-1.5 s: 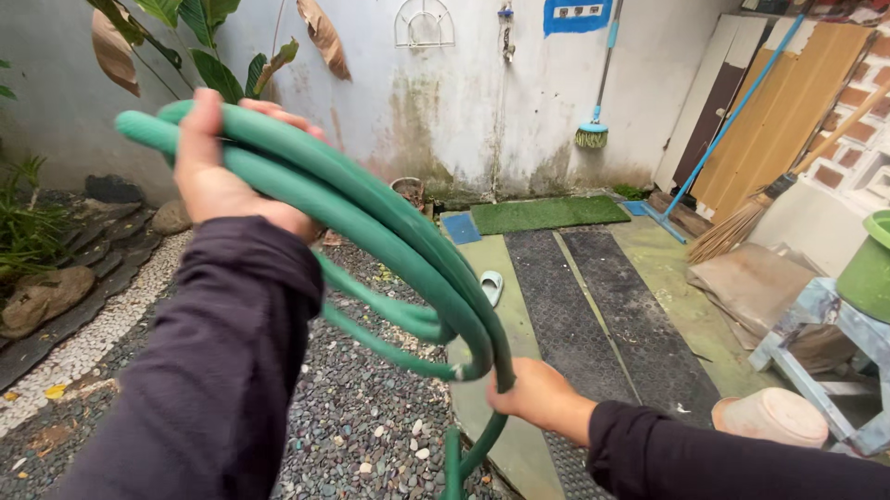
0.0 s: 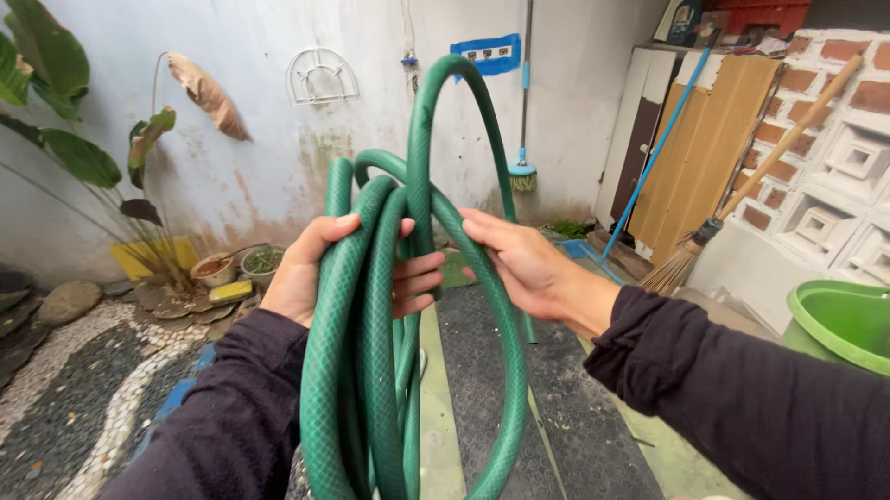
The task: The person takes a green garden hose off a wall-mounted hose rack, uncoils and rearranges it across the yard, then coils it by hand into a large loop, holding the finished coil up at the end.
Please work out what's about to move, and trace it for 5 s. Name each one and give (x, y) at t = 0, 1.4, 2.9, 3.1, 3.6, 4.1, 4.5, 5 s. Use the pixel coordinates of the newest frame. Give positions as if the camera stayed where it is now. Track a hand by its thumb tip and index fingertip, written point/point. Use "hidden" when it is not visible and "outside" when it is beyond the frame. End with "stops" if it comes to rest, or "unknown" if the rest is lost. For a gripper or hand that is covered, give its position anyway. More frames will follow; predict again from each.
green garden hose: (378, 306) (395, 184) (410, 128) (406, 135) (356, 128) (394, 99) (388, 103) (395, 87)
left hand: (352, 213)/(413, 223) (305, 147)/(316, 153) (398, 85)/(413, 92) (402, 91)/(416, 101) (363, 30)/(380, 39) (385, 65)/(412, 81) (382, 67)/(409, 81) (379, 53)/(405, 70)
right hand: (469, 223)/(445, 211) (516, 186)/(507, 184) (478, 99)/(464, 94) (467, 107)/(456, 100) (480, 131)/(479, 137) (466, 133)/(466, 141) (465, 144)/(465, 149) (444, 130)/(451, 140)

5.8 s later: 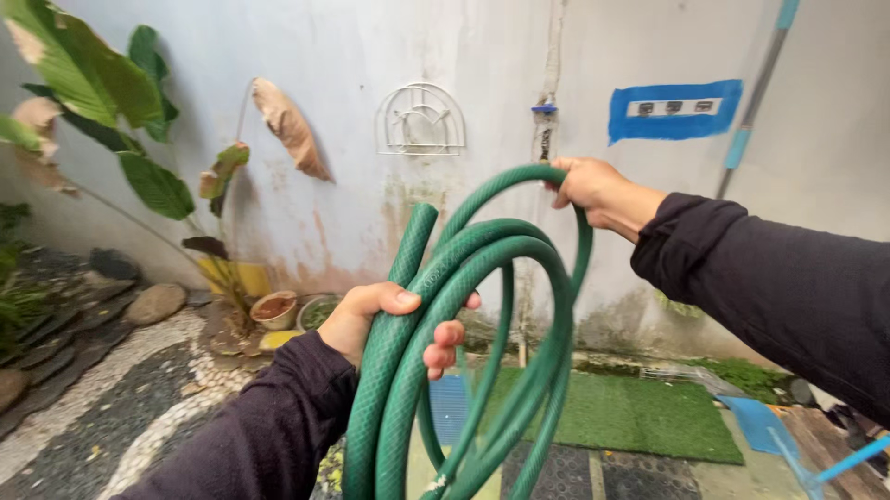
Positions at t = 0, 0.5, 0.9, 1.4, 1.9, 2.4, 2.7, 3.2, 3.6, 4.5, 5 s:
green garden hose: (452, 299) (438, 249) (450, 201) (482, 173) (482, 170) (512, 122) (528, 112) (573, 44) (546, 188) (531, 170) (513, 198)
left hand: (404, 298)/(471, 301) (418, 227)/(466, 231) (439, 179)/(474, 192) (453, 166)/(487, 191) (487, 137)/(494, 179) (463, 296)/(469, 295) (467, 271)/(469, 267) (396, 263)/(391, 270) (434, 267)/(433, 281) (496, 181)/(498, 177) (507, 202)/(539, 191)
right hand: (549, 198)/(543, 180) (506, 190)/(498, 175) (498, 196)/(442, 147) (506, 186)/(446, 112) (522, 162)/(480, 133) (578, 98)/(545, 68) (618, 84)/(592, 49) (636, 66)/(635, 30) (647, 44)/(657, 10) (621, 101)/(624, 101) (595, 126)/(603, 125)

